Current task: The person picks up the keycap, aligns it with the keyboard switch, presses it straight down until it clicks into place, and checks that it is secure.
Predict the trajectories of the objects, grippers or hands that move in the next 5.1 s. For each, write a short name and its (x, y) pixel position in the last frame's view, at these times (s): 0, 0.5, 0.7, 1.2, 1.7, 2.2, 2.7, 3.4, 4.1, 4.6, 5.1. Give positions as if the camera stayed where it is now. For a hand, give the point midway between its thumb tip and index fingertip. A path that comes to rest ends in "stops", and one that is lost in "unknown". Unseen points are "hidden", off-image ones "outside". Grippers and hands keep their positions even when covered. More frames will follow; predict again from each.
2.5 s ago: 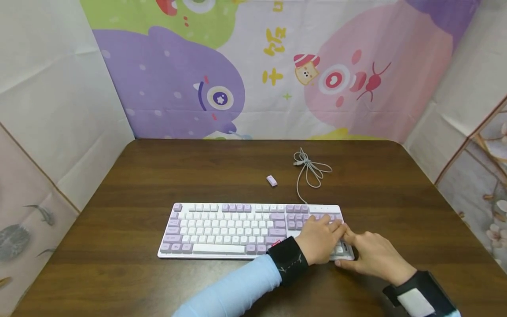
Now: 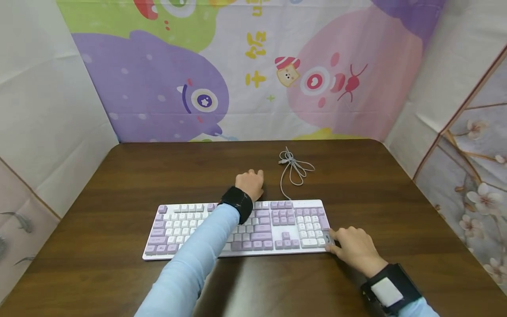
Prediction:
left hand: (258, 182) (256, 186) (255, 186) (247, 187) (244, 190) (244, 192) (243, 195) (242, 195) (254, 197) (297, 214) (322, 227)

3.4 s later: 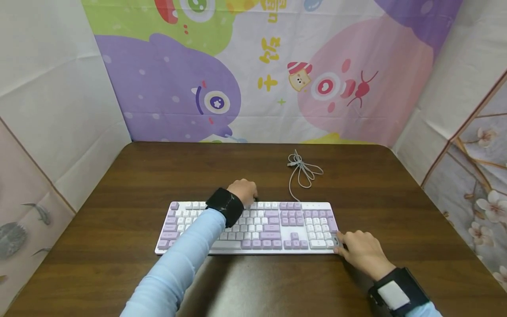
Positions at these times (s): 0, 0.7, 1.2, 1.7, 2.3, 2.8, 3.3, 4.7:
left hand: (252, 195) (264, 198) (307, 215) (331, 229) (326, 235) (323, 232) (319, 236) (323, 241)

